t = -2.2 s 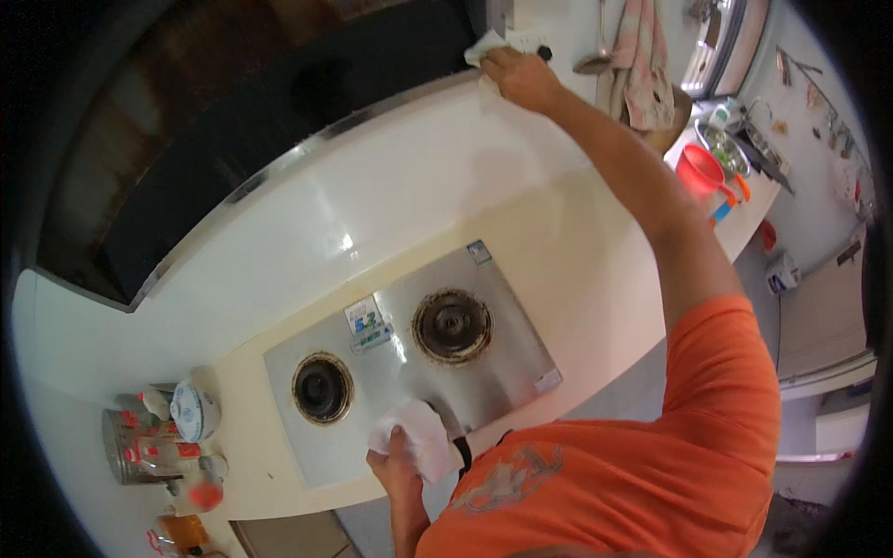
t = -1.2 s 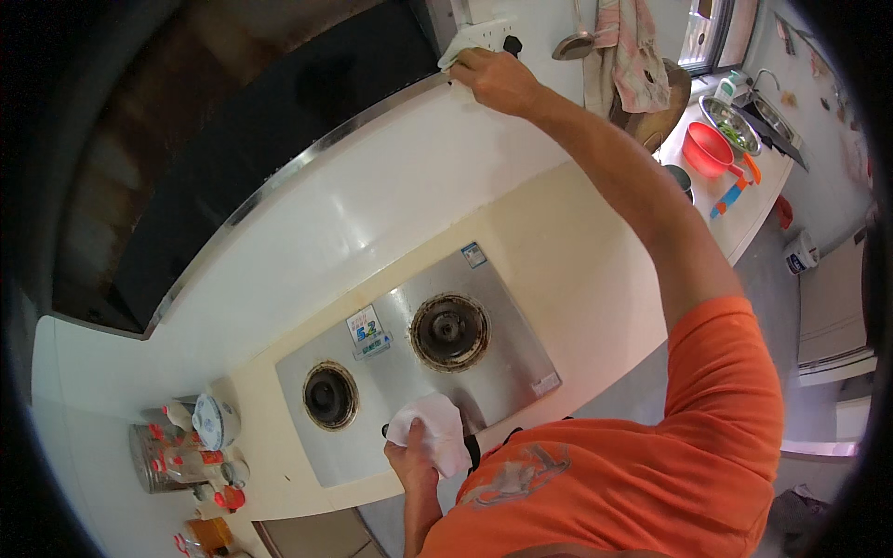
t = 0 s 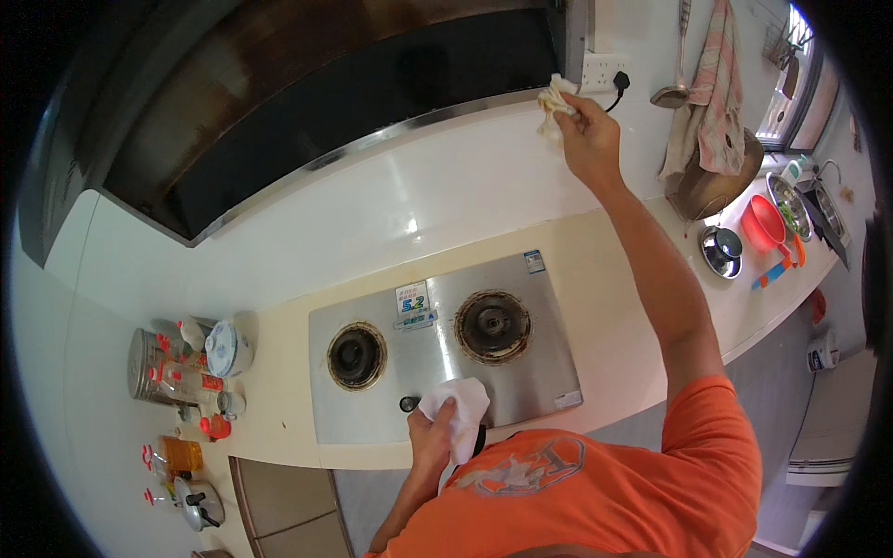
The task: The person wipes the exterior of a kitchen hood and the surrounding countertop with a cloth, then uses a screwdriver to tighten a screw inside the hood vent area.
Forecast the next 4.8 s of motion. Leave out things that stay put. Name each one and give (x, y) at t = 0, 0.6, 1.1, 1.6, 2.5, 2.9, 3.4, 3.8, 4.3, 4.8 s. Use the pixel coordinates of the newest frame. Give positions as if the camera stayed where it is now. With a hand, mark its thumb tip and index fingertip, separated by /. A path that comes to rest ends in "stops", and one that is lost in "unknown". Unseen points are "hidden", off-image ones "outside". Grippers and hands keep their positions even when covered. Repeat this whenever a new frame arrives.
crumpled grease-stained wipe: (555, 106) (523, 58) (259, 162) (471, 54) (302, 107) (319, 110) (310, 125) (408, 275) (456, 363) (454, 373)
white wipe sheet: (459, 410) (422, 424) (398, 435) (398, 426) (382, 419) (372, 419) (261, 310) (201, 289) (190, 269) (190, 265)
left hand: (450, 401)/(451, 393) (411, 414)/(415, 407) (385, 427)/(390, 422) (387, 415)/(394, 410) (374, 407)/(380, 401) (364, 407)/(370, 400) (240, 296)/(243, 304) (184, 255)/(175, 269) (168, 214)/(155, 230) (163, 209)/(154, 228)
right hand: (559, 115)/(559, 99) (525, 63)/(524, 51) (270, 186)/(269, 176) (470, 74)/(469, 47) (317, 112)/(298, 87) (314, 99)/(306, 71) (313, 116)/(308, 100) (412, 261)/(412, 250) (469, 350)/(468, 343) (467, 362)/(466, 356)

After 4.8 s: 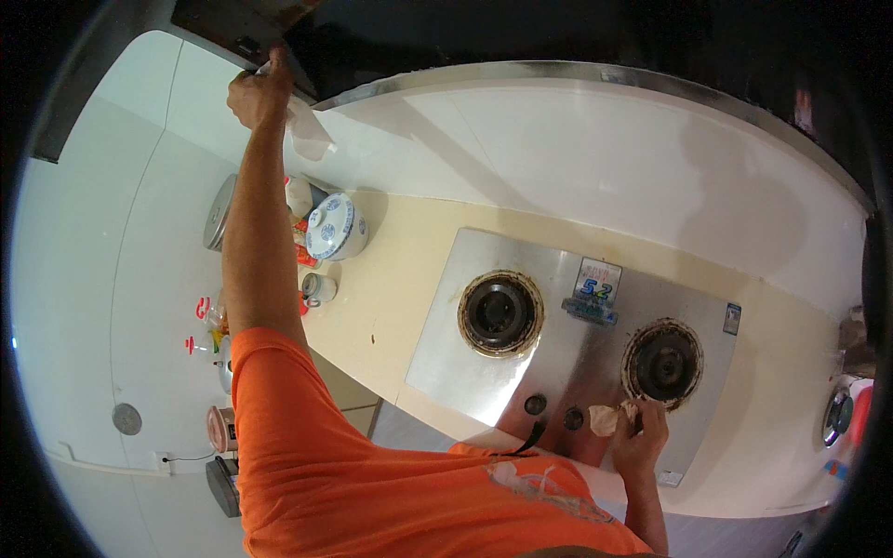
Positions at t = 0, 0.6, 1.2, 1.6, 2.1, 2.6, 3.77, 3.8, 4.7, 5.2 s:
crumpled grease-stained wipe: (607, 417) (604, 426) (616, 464) (629, 472) (620, 460) (615, 449) (630, 434) (635, 432) (629, 431) (635, 441)
white wipe sheet: (308, 133) (308, 142) (321, 145) (338, 148) (309, 138) (326, 137) (365, 180) (379, 189) (599, 471) (607, 472)
left hand: (281, 51)/(263, 75) (295, 90)/(271, 88) (309, 88)/(285, 102) (311, 86)/(291, 105) (287, 65)/(269, 97) (299, 69)/(272, 87) (344, 115)/(332, 132) (356, 129)/(344, 144) (629, 431)/(629, 432) (617, 447)/(630, 436)
right hand: (627, 412)/(631, 407) (624, 421)/(630, 413) (631, 463)/(639, 458) (645, 471)/(653, 467) (639, 457)/(647, 454) (633, 443)/(639, 440) (651, 428)/(654, 424) (655, 426)/(656, 422) (635, 433)/(640, 435) (651, 458)/(659, 448)

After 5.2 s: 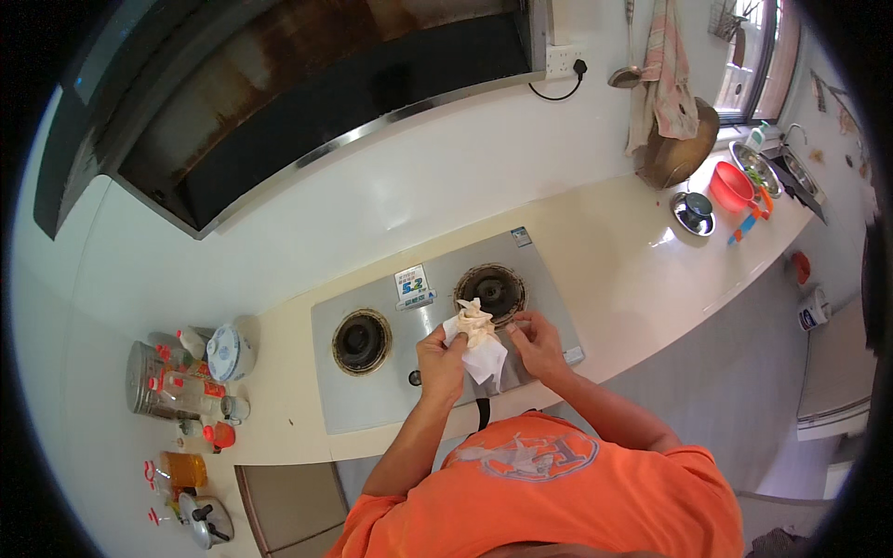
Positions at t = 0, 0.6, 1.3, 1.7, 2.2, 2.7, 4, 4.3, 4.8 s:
crumpled grease-stained wipe: (474, 321) (441, 359) (461, 362) (548, 346) (604, 326) (607, 333) (618, 336) (611, 343) (602, 344)
white wipe sheet: (480, 357) (463, 392) (491, 380) (554, 378) (610, 361) (611, 366) (615, 349) (613, 340) (612, 337)
left hand: (466, 333)/(469, 321) (443, 364)/(439, 357) (457, 372)/(454, 359) (547, 355)/(546, 350) (598, 340)/(595, 323) (606, 338)/(601, 330) (608, 330)/(611, 332) (606, 337)/(602, 336) (608, 352)/(605, 331)
right hand: (508, 330)/(510, 323) (469, 376)/(476, 372) (508, 355)/(507, 346) (559, 345)/(566, 355) (616, 329)/(614, 319) (614, 340)/(618, 338) (620, 341)/(619, 329) (619, 346)/(615, 337) (624, 337)/(619, 332)

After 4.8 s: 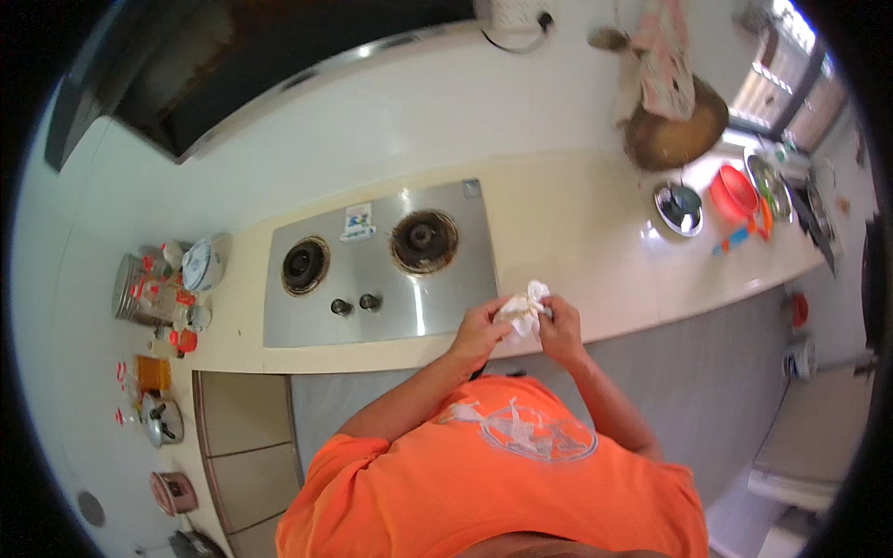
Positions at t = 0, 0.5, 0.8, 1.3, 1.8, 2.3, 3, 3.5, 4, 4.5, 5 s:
crumpled grease-stained wipe: (513, 312) (504, 315) (516, 310) (526, 299) (535, 295) (529, 291) (529, 286) (530, 294) (520, 297) (511, 303) (499, 316)
white wipe sheet: (529, 308) (524, 313) (540, 315) (551, 311) (546, 319) (543, 316) (560, 304) (578, 288) (539, 258) (508, 268) (569, 191)
left hand: (516, 322)/(521, 300) (511, 321)/(520, 305) (523, 316)/(530, 303) (535, 309)/(537, 292) (527, 295)/(528, 286) (519, 295)/(527, 278) (524, 289)/(529, 282) (530, 297)/(529, 294) (523, 299)/(519, 298) (511, 306)/(507, 305) (502, 319)/(499, 318)
right hand: (544, 313)/(540, 305) (529, 325)/(528, 316) (548, 322)/(550, 315) (558, 323)/(567, 306) (568, 323)/(571, 314) (566, 321)/(567, 313) (586, 318)/(584, 309) (566, 301)/(574, 283) (553, 275)/(552, 262) (523, 284)/(520, 270) (572, 209)/(572, 197)

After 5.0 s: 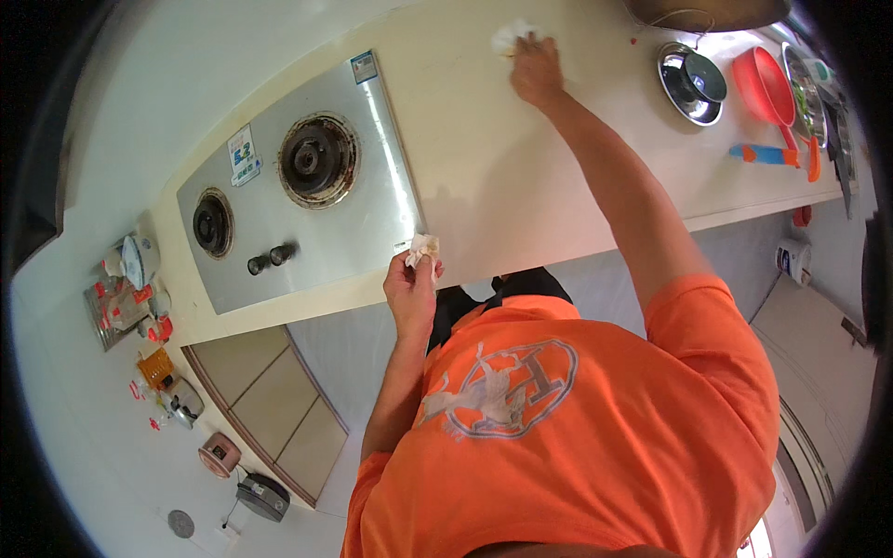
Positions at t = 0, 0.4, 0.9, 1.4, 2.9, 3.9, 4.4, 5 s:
crumpled grease-stained wipe: (423, 250) (417, 242) (426, 240) (441, 232) (418, 244) (428, 208) (402, 222) (439, 222)
white wipe sheet: (515, 39) (411, 149) (562, 41) (486, 200) (437, 162) (442, 184) (413, 243) (454, 213)
left hand: (425, 256)/(424, 249) (420, 251)/(419, 245) (429, 247)/(426, 240) (441, 237)/(439, 230) (413, 236)/(424, 245) (435, 212)/(440, 209) (417, 231)/(420, 227) (441, 218)/(446, 216)
right hand: (522, 64)/(521, 47) (439, 170)/(414, 156) (557, 69)/(556, 49) (507, 211)/(497, 195) (469, 167)/(446, 157) (457, 183)/(461, 183) (431, 227)/(427, 221) (457, 212)/(469, 218)

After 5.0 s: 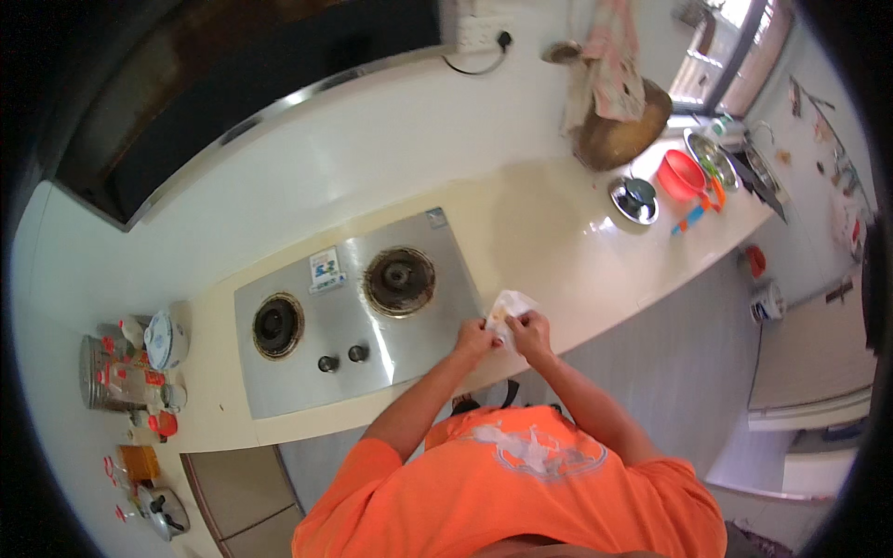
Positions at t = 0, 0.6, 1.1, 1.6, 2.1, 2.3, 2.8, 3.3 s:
crumpled grease-stained wipe: (494, 331) (484, 316) hidden hidden hidden hidden hidden hidden
white wipe sheet: (511, 312) (501, 302) (456, 310) hidden hidden hidden hidden hidden
left hand: (496, 327)/(498, 326) (496, 321)/(474, 308) (478, 276)/(471, 268) (777, 296)/(776, 294) (745, 343)/(742, 339) (750, 353)/(746, 350) (797, 437)/(795, 435) (787, 455)/(787, 450)
right hand: (509, 317)/(516, 324) (672, 390)/(668, 393) (714, 394)/(710, 397) (790, 417)/(790, 413) (794, 445)/(791, 443) (793, 455)/(793, 453) (790, 487)/(788, 485) (770, 534)/(769, 531)

